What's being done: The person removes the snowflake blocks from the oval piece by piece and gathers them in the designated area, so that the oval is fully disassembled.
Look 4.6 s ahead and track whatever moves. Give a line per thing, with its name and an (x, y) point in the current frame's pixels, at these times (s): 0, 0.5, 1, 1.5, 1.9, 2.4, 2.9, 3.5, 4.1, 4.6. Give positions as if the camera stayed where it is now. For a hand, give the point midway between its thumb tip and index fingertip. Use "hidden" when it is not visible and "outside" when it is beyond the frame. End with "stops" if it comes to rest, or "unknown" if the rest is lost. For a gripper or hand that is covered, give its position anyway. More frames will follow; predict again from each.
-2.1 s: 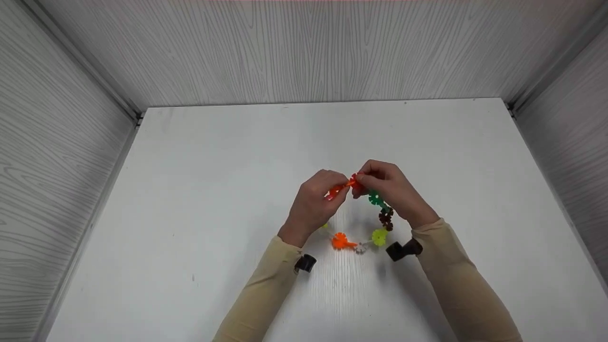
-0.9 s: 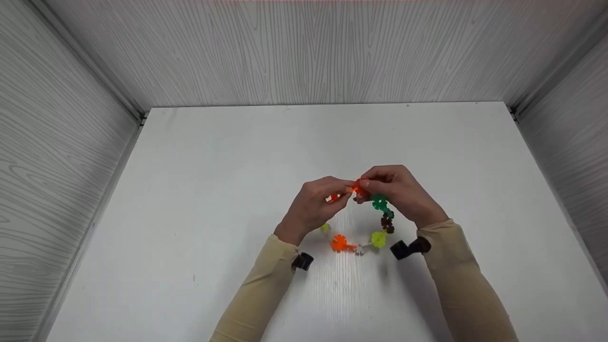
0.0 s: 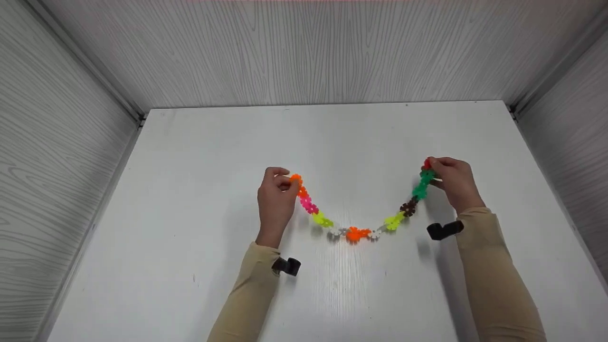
multicolored snowflake block chain: (372, 234) (388, 219) (411, 217) (419, 220) (426, 220) stops
orange snowflake block: (295, 180) (296, 185) (312, 192) (324, 200) (331, 202) (336, 205) (336, 204) (322, 194) (277, 158) (271, 159)
orange snowflake block: (302, 191) (305, 191) (322, 195) (334, 200) (341, 202) (346, 204) (345, 204) (348, 201) stops
pink snowflake block: (306, 201) (313, 196) (332, 198) (343, 203) (350, 203) (358, 206) stops
pink snowflake block: (312, 209) (322, 200) (339, 202) hidden hidden hidden hidden hidden hidden hidden
yellow snowflake block: (318, 219) (331, 205) hidden hidden hidden hidden hidden hidden hidden hidden
left hand: (291, 173) (292, 178) (306, 183) (318, 190) (325, 194) (330, 197) (330, 196) (315, 186) (273, 154) (265, 155)
right hand: (422, 156) (423, 152) (338, 190) (329, 198) (335, 201) (341, 203) (341, 203) (344, 201) stops

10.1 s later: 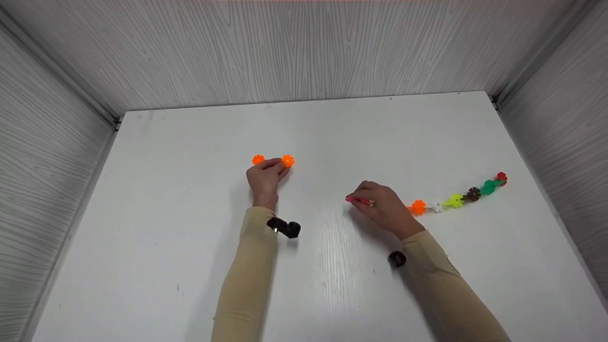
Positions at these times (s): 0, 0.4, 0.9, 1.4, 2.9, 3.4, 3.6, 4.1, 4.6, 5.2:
multicolored snowflake block chain: (436, 207) (436, 207) (437, 207) (437, 207) (429, 207) (424, 205) (421, 204) stops
pink snowflake block: (351, 199) (352, 199) (353, 199) (353, 200) (345, 204) stops
pink snowflake block: (364, 201) (364, 201) (364, 201) (364, 201) (357, 209) (351, 208) stops
left hand: (281, 158) (276, 155) (277, 155) (275, 153) (340, 198) (336, 200) stops

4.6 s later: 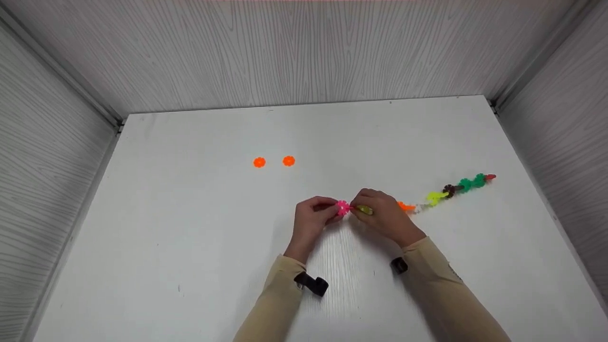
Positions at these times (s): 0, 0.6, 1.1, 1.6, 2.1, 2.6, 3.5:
pink snowflake block: (343, 208) (342, 208) (326, 192) (318, 162) (313, 159) (315, 159) (320, 159)
left hand: (335, 200) (334, 199) (319, 186) (313, 158) (308, 156) (308, 154) (317, 164)

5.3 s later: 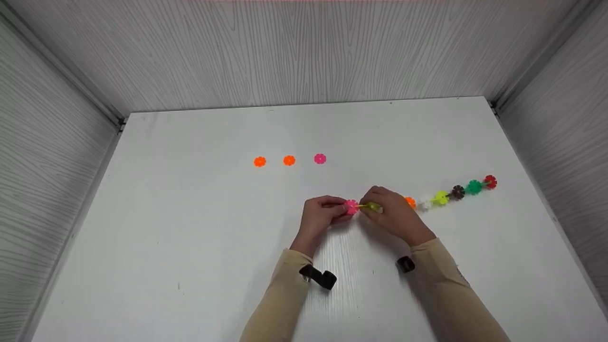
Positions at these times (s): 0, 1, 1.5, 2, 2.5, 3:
multicolored snowflake block chain: (426, 203) (429, 212) (429, 211) (429, 210) (429, 210) (437, 209)
pink snowflake block: (351, 206) (352, 205) (352, 204) (352, 202) (353, 200) (349, 194)
left hand: (343, 199) (344, 197) (344, 196) (344, 194) (345, 192) (341, 186)

